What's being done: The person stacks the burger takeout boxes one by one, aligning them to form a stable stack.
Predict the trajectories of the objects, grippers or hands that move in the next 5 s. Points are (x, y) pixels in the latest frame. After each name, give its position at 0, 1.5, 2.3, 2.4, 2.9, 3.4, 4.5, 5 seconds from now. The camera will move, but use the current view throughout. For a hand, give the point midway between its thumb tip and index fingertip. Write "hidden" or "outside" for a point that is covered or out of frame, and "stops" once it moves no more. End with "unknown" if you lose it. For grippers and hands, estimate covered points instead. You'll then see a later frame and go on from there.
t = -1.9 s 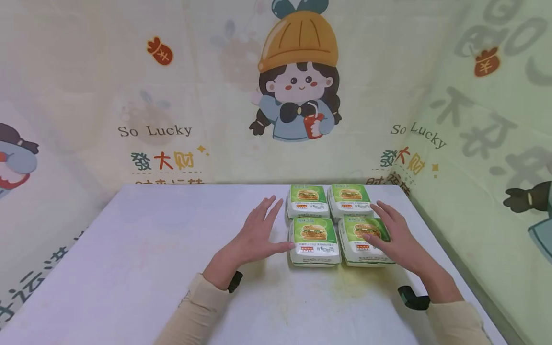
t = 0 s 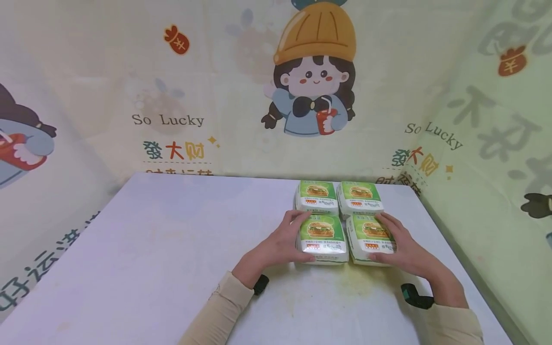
green and white burger box: (322, 239) (290, 237) stops
green and white burger box: (372, 239) (372, 239) (372, 240) (372, 240) (368, 239) (365, 231) (342, 211) (327, 212)
left hand: (314, 236) (281, 230) stops
right hand: (374, 235) (377, 237) (381, 238) (381, 238) (375, 238) (371, 230) (348, 213) (334, 215)

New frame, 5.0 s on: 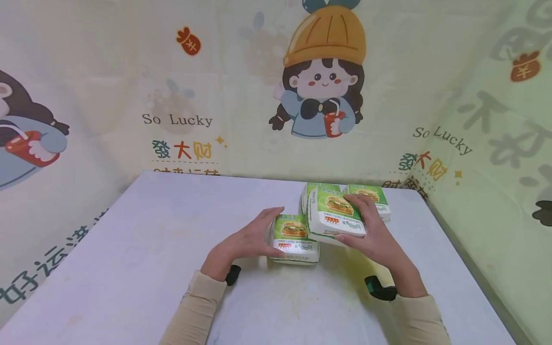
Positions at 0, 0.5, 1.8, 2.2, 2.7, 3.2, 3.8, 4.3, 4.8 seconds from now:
green and white burger box: (294, 240) (292, 242) (296, 256) stops
green and white burger box: (335, 215) (323, 219) (299, 223) stops
left hand: (285, 233) (282, 232) (286, 235) (285, 233) (278, 225) (283, 221) stops
right hand: (341, 217) (328, 221) (309, 226) (309, 226) (310, 227) (312, 227) (320, 224) (340, 216) (356, 209)

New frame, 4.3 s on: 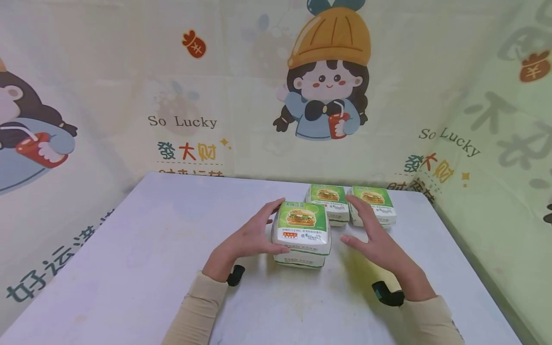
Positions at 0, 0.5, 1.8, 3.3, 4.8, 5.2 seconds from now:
green and white burger box: (373, 206) (373, 206) (371, 206) (370, 208) (376, 196) (369, 192)
right hand: (344, 218) (361, 211) (375, 203) (376, 210) (380, 195) (374, 192)

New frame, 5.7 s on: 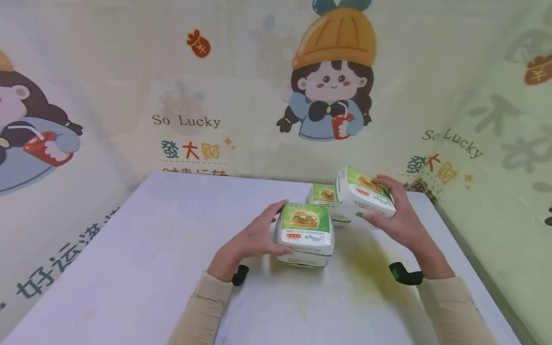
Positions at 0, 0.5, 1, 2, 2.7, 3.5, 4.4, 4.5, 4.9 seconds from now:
green and white burger box: (305, 229) (304, 228) (305, 228) (301, 234) (304, 245) stops
green and white burger box: (365, 196) (357, 196) (354, 198) (328, 205) (311, 210) stops
right hand: (371, 198) (363, 199) (362, 202) (334, 210) (320, 220) (324, 221) (325, 218) stops

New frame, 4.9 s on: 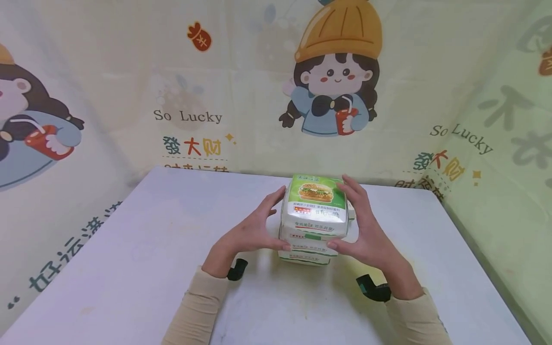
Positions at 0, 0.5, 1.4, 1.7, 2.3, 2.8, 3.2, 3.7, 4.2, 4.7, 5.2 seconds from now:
green and white burger box: (349, 199) (349, 199) (349, 199) (349, 199) (349, 201) (348, 202) (348, 200) (346, 195) (353, 184) (365, 170) (368, 162)
left hand: (287, 217) (287, 203) (297, 203) stops
right hand: (333, 215) (362, 194) (345, 196) (342, 200) (343, 203) (340, 203) (340, 205) (347, 200) (359, 184) (374, 169) (379, 158)

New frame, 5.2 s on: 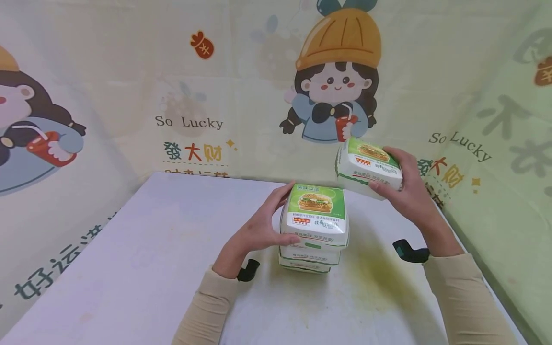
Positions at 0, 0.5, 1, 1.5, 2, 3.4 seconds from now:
green and white burger box: (314, 215) (315, 215) (315, 217) (315, 227) stops
green and white burger box: (368, 169) (359, 168) (341, 173) (327, 182) stops
right hand: (379, 165) (369, 165) (350, 171) (337, 177) (339, 176) (343, 184)

